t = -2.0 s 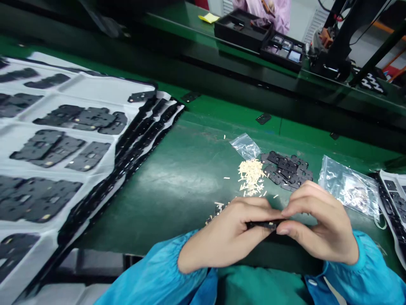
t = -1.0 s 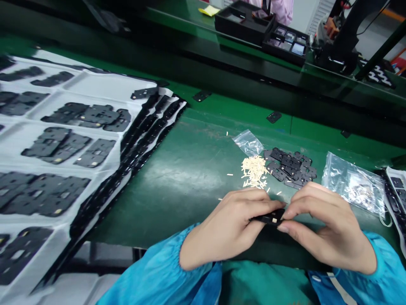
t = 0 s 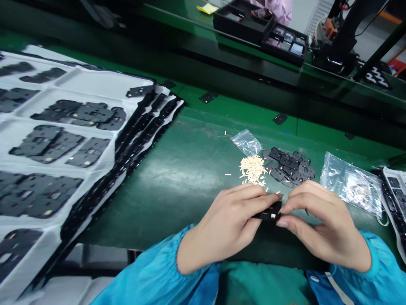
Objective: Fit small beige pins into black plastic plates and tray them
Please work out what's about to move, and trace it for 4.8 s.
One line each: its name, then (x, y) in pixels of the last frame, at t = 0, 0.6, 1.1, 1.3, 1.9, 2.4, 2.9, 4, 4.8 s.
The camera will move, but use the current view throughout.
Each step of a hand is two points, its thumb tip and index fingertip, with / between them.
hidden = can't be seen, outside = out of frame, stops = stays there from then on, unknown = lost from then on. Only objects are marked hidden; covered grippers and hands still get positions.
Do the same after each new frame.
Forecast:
black plastic plate: (269, 212) (270, 214) (271, 207) (271, 199) (271, 196) (273, 194) (275, 196) (303, 197) (361, 124)
left hand: (256, 207)/(281, 201) (261, 210)/(285, 205) (256, 206)/(279, 196) (253, 201)/(274, 186) (257, 202)/(275, 193) (258, 200)/(274, 189) (263, 201)/(279, 197) (280, 209)/(272, 228) (243, 167)/(243, 164)
right hand: (279, 220)/(283, 217) (283, 219)/(285, 222) (286, 212)/(290, 218) (288, 208)/(290, 213) (291, 199)/(291, 197) (284, 199)/(286, 203) (281, 196)/(287, 203) (278, 205)/(278, 199) (315, 145)/(319, 140)

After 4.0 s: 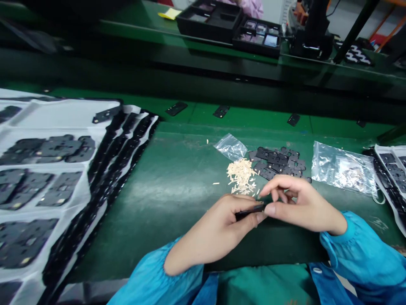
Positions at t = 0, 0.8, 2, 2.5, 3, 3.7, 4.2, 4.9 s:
black plastic plate: (252, 210) (350, 123) stops
black plastic plate: (221, 111) (221, 111) (263, 128) (284, 149) (284, 149) (284, 149) (284, 149) hidden
black plastic plate: (177, 108) (177, 108) (177, 108) (194, 102) (254, 127) (267, 121) (257, 127) (257, 127)
black plastic plate: (357, 208) (357, 208) (357, 208) (357, 208) (357, 208) (357, 208) (325, 213) hidden
bunch of black plastic plates: (278, 163) (278, 163) (278, 163) (278, 163) (278, 163) (278, 163) (278, 163) (285, 167)
left hand: (267, 211)/(262, 231) (226, 174)/(229, 170) (260, 126)/(258, 123) (218, 111)/(214, 107) (248, 132)/(249, 126) (260, 122)/(253, 116) (201, 157)/(202, 155) (271, 172)/(268, 175)
right hand: (262, 208)/(264, 201) (303, 136)/(306, 130) (306, 167)/(304, 168) (296, 174)/(294, 175) (290, 177)/(288, 180) (290, 184)/(287, 185) (327, 215)/(329, 211) unknown

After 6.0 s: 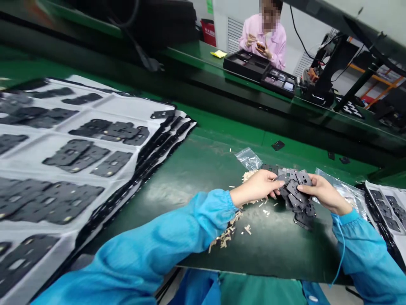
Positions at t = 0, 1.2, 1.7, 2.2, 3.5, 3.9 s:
bunch of black plastic plates: (294, 190) (298, 203) (293, 205) (289, 206) (201, 158) (195, 146)
black plastic plate: hidden (232, 180) (132, 104) (165, 112) hidden hidden
left hand: (284, 182)/(279, 192) (228, 173)/(230, 179) (137, 106)/(135, 108) (174, 118)/(163, 118) (125, 89)/(119, 85) (183, 137)/(181, 139)
right hand: (296, 188)/(295, 183) (295, 199)/(292, 195) unknown

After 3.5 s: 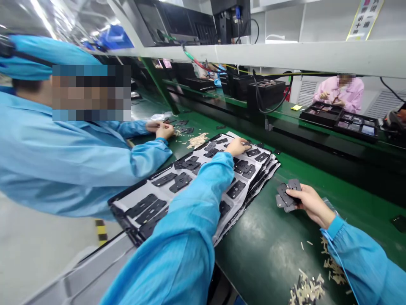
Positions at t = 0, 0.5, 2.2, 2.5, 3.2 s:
bunch of black plastic plates: (289, 196) (285, 184) (289, 203) (288, 204) (285, 204)
white-lined compartment tray: (89, 275) (89, 275) outside outside hidden
left hand: (252, 140)/(249, 137) (279, 176)/(275, 175) outside outside unknown
right hand: (284, 191)/(285, 188) (281, 179)/(283, 178) (285, 204)/(285, 197) unknown

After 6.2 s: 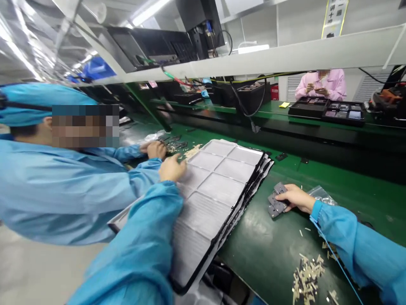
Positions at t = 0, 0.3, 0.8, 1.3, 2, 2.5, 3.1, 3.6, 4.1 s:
bunch of black plastic plates: (278, 200) (251, 183) (211, 213) (213, 218) (206, 216) (215, 211) (213, 217) (217, 211) (217, 211)
white-lined compartment tray: (200, 199) (189, 203) stops
few black plastic plates: hidden hidden (183, 243) (193, 236) (184, 249) (187, 243) (190, 236) (199, 242) (180, 229)
left hand: (201, 152)/(198, 147) (241, 190)/(238, 185) (174, 253)/(178, 248) (185, 238)/(186, 240) (178, 239)/(175, 246) unknown
right hand: (272, 194)/(272, 195) (246, 181)/(245, 180) (206, 216)/(208, 207) (209, 219)/(209, 211) (207, 221)/(213, 209) (222, 216)/(228, 219) (227, 217)/(230, 221) (273, 169)/(274, 171) (333, 164)/(338, 163)

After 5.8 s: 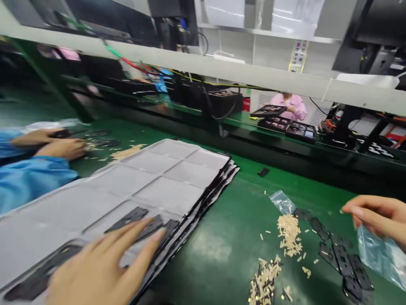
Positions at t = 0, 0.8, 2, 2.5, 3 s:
pile of small beige pins: (289, 233) (289, 233) (287, 224) (291, 221) (295, 222)
right hand: (344, 211)/(339, 212) (325, 261)/(324, 227) (288, 236)/(290, 213) (292, 229)/(296, 205) (322, 240)/(325, 218)

